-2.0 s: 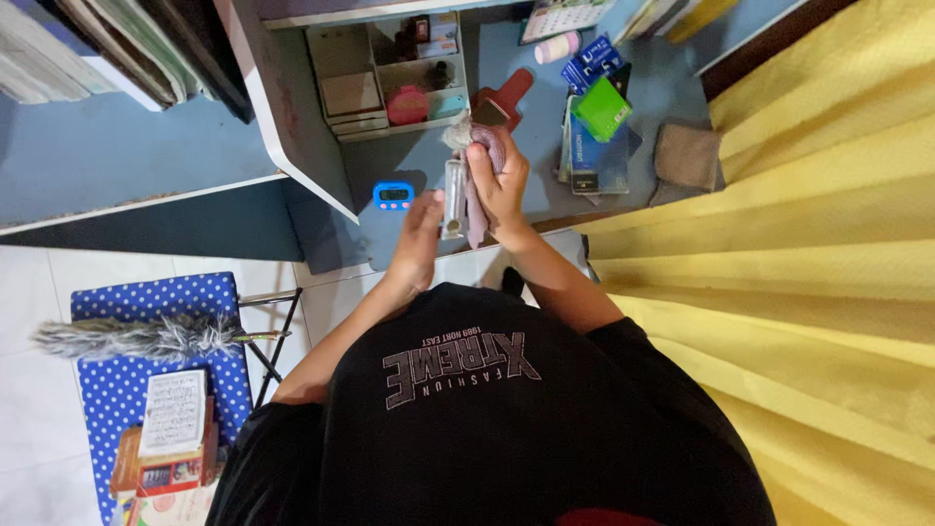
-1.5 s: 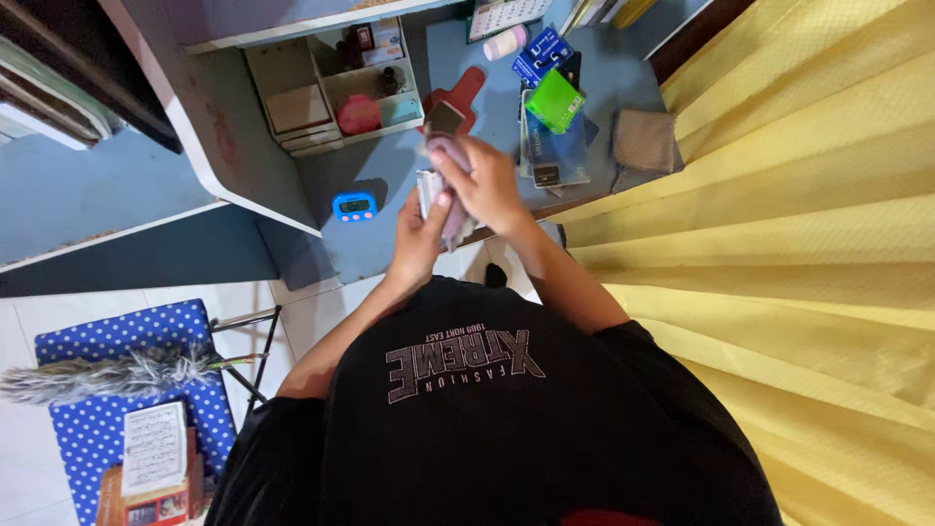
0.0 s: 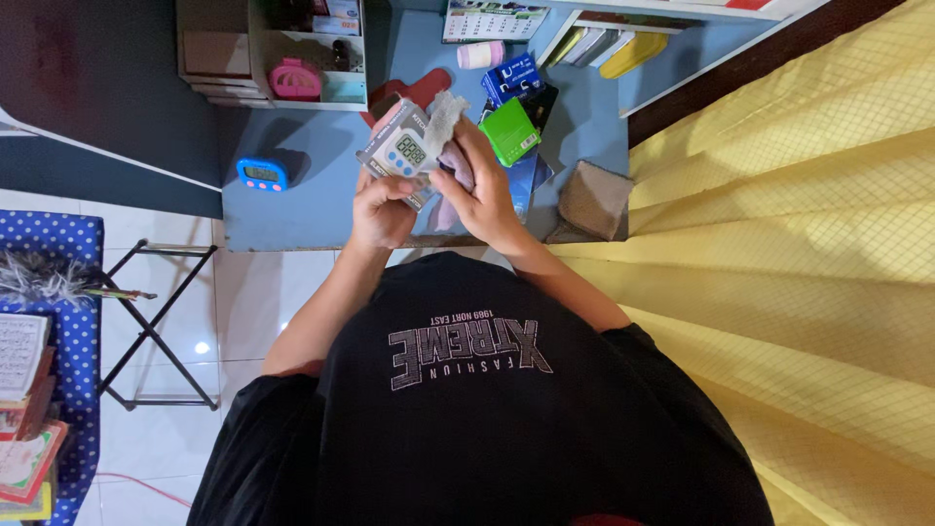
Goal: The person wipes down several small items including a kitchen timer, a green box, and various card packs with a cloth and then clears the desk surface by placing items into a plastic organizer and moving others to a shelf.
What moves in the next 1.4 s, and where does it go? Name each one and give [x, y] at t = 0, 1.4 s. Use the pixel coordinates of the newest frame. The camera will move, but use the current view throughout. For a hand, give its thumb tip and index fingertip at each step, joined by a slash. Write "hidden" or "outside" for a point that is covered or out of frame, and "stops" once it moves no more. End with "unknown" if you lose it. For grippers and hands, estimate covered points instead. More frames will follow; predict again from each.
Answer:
mauve and grey cleaning cloth: [449, 146] [476, 171]
packaged white kitchen timer: [402, 150] [422, 156]
left hand: [398, 199]/[403, 105] [431, 175]/[394, 123]
right hand: [434, 175]/[454, 120] [463, 149]/[466, 130]

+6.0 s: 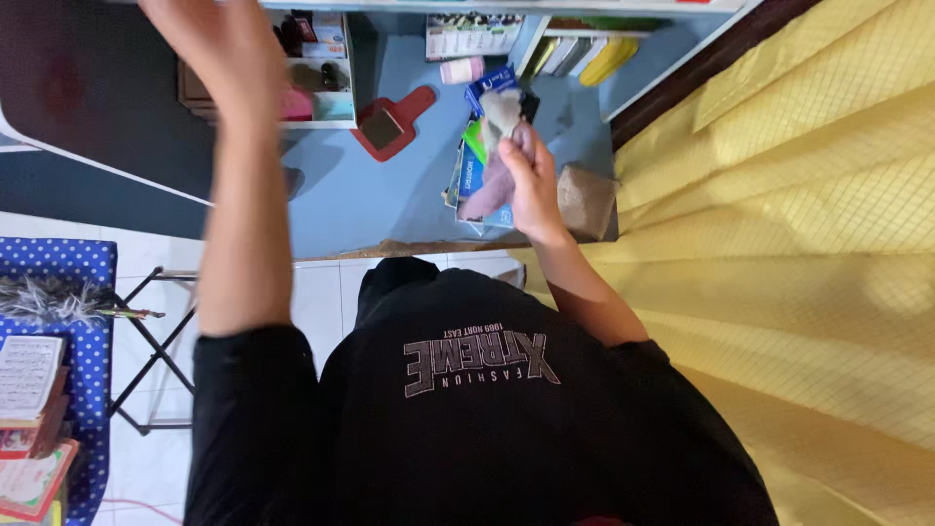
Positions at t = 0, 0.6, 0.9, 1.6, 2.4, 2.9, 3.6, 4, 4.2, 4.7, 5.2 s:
mauve and grey cleaning cloth: [497, 153] [463, 162] [478, 168] [587, 157] [479, 170] [383, 169] [228, 121] [315, 154] [344, 150] [365, 134] [429, 128]
green charger box: [475, 140] [475, 140] [475, 140] [516, 135] [456, 170] [348, 143] [142, 101] [216, 121] [266, 94] [342, 159] [366, 166]
right hand: [500, 146]/[497, 121] [465, 158]/[480, 109] [474, 186]/[484, 145] [620, 155]/[623, 142] [464, 154]/[483, 128] [380, 174]/[378, 120] [232, 153]/[224, 89] [330, 125]/[323, 92] [338, 147]/[362, 100] [376, 166]/[367, 99] [449, 106]/[436, 96]

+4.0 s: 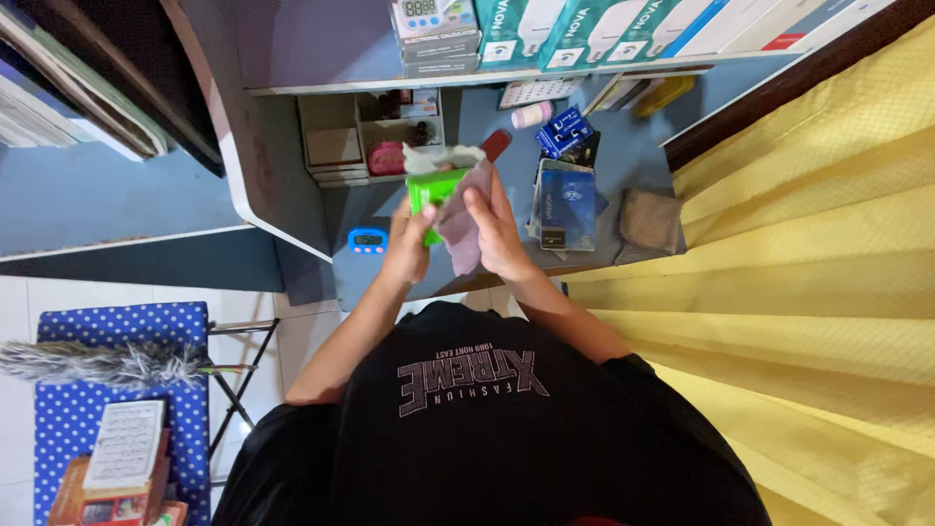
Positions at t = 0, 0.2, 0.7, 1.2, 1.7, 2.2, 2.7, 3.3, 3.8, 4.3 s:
mauve and grey cleaning cloth: [463, 212] [490, 206] [522, 192] [567, 182] [547, 211] [533, 187] [534, 182] [518, 198] [516, 207] [514, 210]
green charger box: [434, 197] [474, 173] [525, 221] [583, 229] [544, 188] [512, 175] [497, 195] [400, 75] [409, 46] [414, 32]
left hand: [436, 208]/[440, 169] [450, 186]/[443, 158] [511, 219]/[493, 172] [537, 234]/[533, 153] [501, 198]/[489, 161] [487, 212]/[435, 153] [473, 221]/[444, 201] [341, 76]/[332, 53] unknown
right hand: [481, 186]/[467, 158] [488, 204]/[504, 162] [535, 220]/[521, 162] [591, 162]/[569, 153] [523, 234]/[526, 190] [521, 196]/[523, 174] [520, 188]/[537, 165] [516, 201]/[524, 186] [515, 212]/[522, 196] [511, 217]/[517, 201]

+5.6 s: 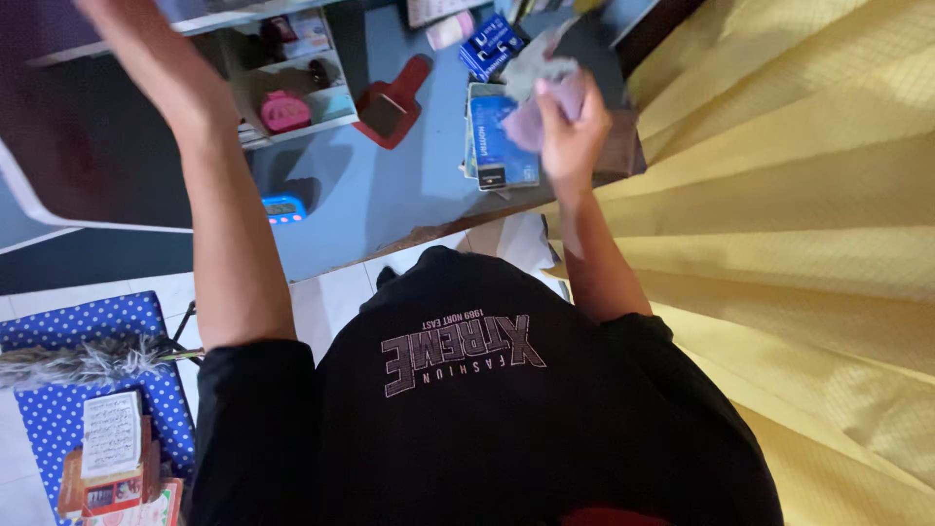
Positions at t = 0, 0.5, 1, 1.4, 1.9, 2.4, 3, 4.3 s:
mauve and grey cleaning cloth: [542, 91] [538, 61] [511, 32] [446, 100] [387, 153] [338, 133] [282, 163] [336, 132]
blue cable clip box: [491, 47] [491, 47] [492, 36] [408, 113] [359, 132] [308, 151] [290, 188] [324, 153]
right hand: [540, 88]/[554, 74] [524, 75]/[544, 51] [485, 66]/[513, 7] [442, 152]/[440, 84] [382, 167]/[359, 124] [343, 116]/[310, 107] [282, 175]/[258, 104] [326, 132]/[323, 94]

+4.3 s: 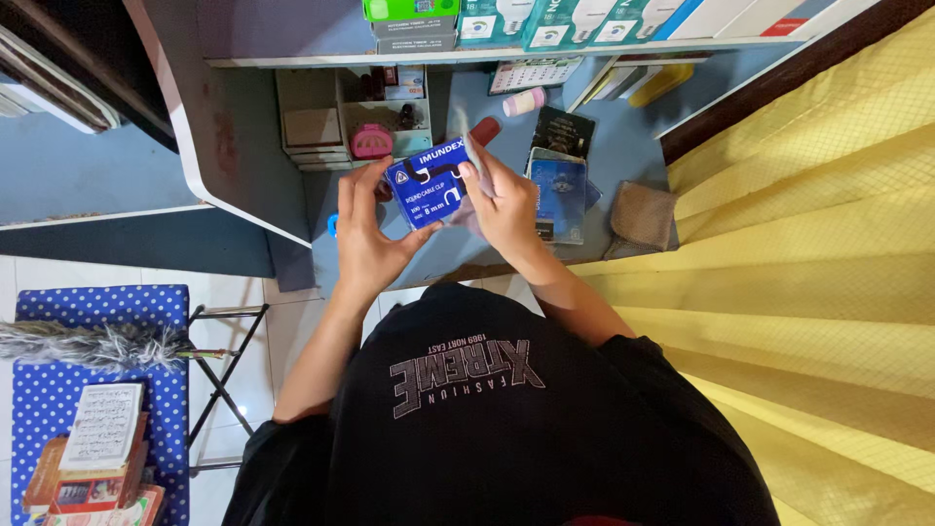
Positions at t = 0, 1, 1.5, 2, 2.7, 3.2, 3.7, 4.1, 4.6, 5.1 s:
mauve and grey cleaning cloth: [472, 168] [526, 195] [548, 192] [653, 180] [608, 201] [609, 180] [584, 180] [603, 179] [586, 164] [507, 202]
blue cable clip box: [434, 183] hidden hidden hidden hidden hidden [327, 19] [327, 19] hidden hidden
small pink-capped cylindrical container: [523, 102] [523, 102] [523, 102] [523, 102] [523, 102] [523, 102] [543, 93] [534, 122] [539, 188] hidden
right hand: [464, 167]/[470, 136] [533, 188]/[537, 171] [555, 181]/[559, 165] [676, 170]/[683, 156] [592, 210]/[614, 183] [587, 215]/[606, 171] [580, 208]/[580, 178] [593, 186]/[591, 158] [581, 163]/[583, 125] [514, 179]/[505, 183]

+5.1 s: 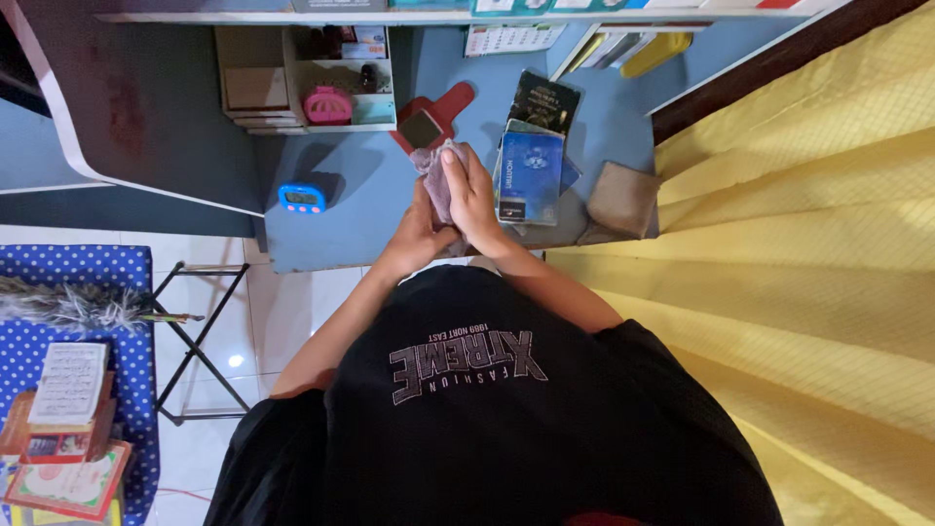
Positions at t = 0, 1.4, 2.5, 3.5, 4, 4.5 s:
mauve and grey cleaning cloth: [441, 178] [418, 209] [461, 217] [463, 203] [462, 196] [461, 209]
small pink-capped cylindrical container: hidden [407, 216] [435, 209] [433, 200] [414, 179] [411, 178]
left hand: [456, 229]/[440, 177] [381, 203]/[430, 201] [436, 196]/[453, 164] [420, 202]/[430, 141] [394, 178]/[403, 166] [376, 175]/[400, 156]
right hand: [448, 154]/[442, 158] [410, 193]/[407, 181] [446, 208]/[443, 180] [448, 179]/[449, 173] [454, 167]/[450, 164] [440, 207]/[443, 178]

